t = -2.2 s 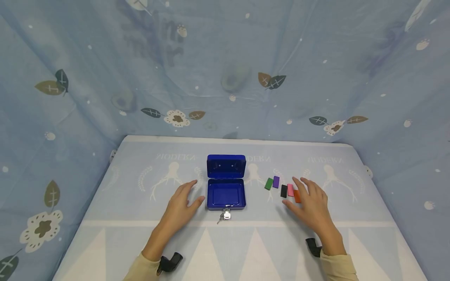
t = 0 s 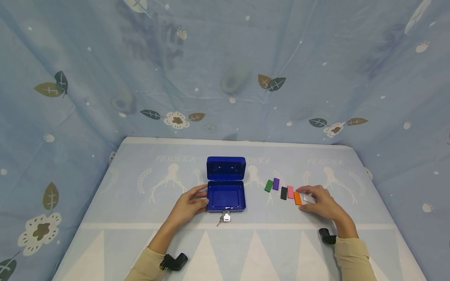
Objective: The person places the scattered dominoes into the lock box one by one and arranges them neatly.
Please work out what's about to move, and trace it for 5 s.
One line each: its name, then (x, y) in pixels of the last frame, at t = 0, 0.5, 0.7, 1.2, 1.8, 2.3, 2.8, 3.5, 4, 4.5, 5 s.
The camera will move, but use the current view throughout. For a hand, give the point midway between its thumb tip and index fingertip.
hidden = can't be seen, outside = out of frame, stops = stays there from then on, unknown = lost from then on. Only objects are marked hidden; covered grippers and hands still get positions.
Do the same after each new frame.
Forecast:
orange domino: (297, 199) (298, 198) (298, 199) (297, 198) (289, 196) (278, 196) (269, 194) (257, 193) (250, 193) (242, 193) (232, 193)
right hand: (297, 200) (297, 200) (297, 200) (296, 199) (288, 198) (278, 197) (269, 196) (256, 196) (248, 195) (241, 195) (231, 195)

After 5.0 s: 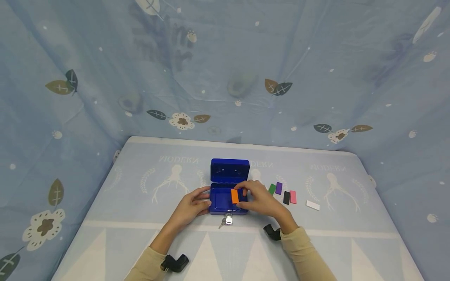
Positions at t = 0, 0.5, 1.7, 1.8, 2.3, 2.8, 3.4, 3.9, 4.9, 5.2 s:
orange domino: (235, 196) (223, 197) (214, 200) stops
right hand: (234, 198) (222, 198) (213, 201) (212, 201) (213, 200) (224, 195) (244, 194) (260, 194) (285, 197) (292, 192)

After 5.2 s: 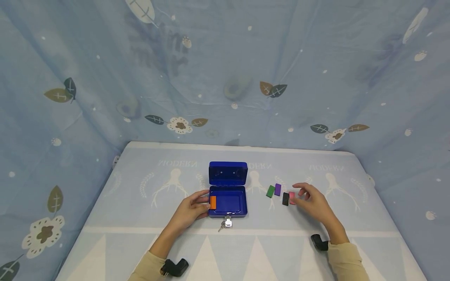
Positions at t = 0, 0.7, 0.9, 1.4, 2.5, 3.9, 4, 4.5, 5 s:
pink domino: (292, 198) (292, 197) (292, 197) (292, 198) (287, 196) (264, 196) (263, 197) (253, 198) (244, 197)
right hand: (291, 193) (292, 199) (292, 199) (292, 200) (288, 198) (265, 200) (263, 199) (253, 200) (243, 200)

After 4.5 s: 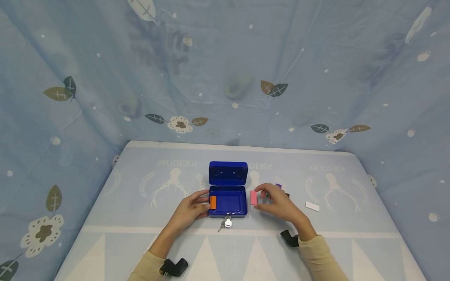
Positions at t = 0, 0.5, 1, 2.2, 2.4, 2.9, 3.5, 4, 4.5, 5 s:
pink domino: (253, 197) (244, 197) (231, 198) (219, 202) stops
right hand: (253, 200) (243, 199) (231, 200) (219, 204) (219, 204) (218, 204) (218, 204) (219, 202) (228, 202) (240, 199)

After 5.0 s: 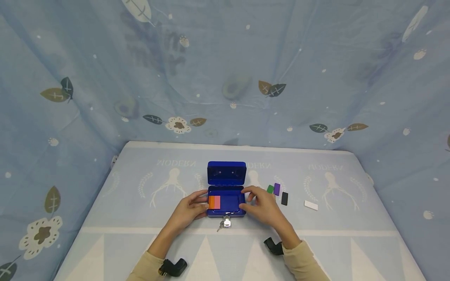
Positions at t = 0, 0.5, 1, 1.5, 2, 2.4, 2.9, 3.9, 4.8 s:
purple domino: (276, 189) (276, 189) (276, 189) (276, 189) (276, 189) (277, 189) (277, 189) (273, 188) (259, 192)
right hand: (239, 200) (252, 198) (263, 197) (271, 193) (276, 190) (277, 190) (277, 191) (272, 189) (258, 194)

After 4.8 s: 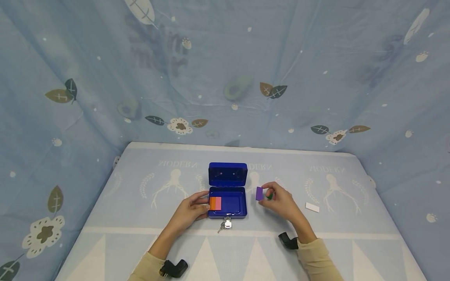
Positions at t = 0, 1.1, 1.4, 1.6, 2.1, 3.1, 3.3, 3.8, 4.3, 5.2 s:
purple domino: (259, 194) (237, 196) (232, 197) (230, 197) (225, 200) stops
right hand: (259, 196) (236, 198) (231, 200) (229, 200) (224, 202) (224, 204) (223, 205) (223, 205) (226, 200) (248, 197)

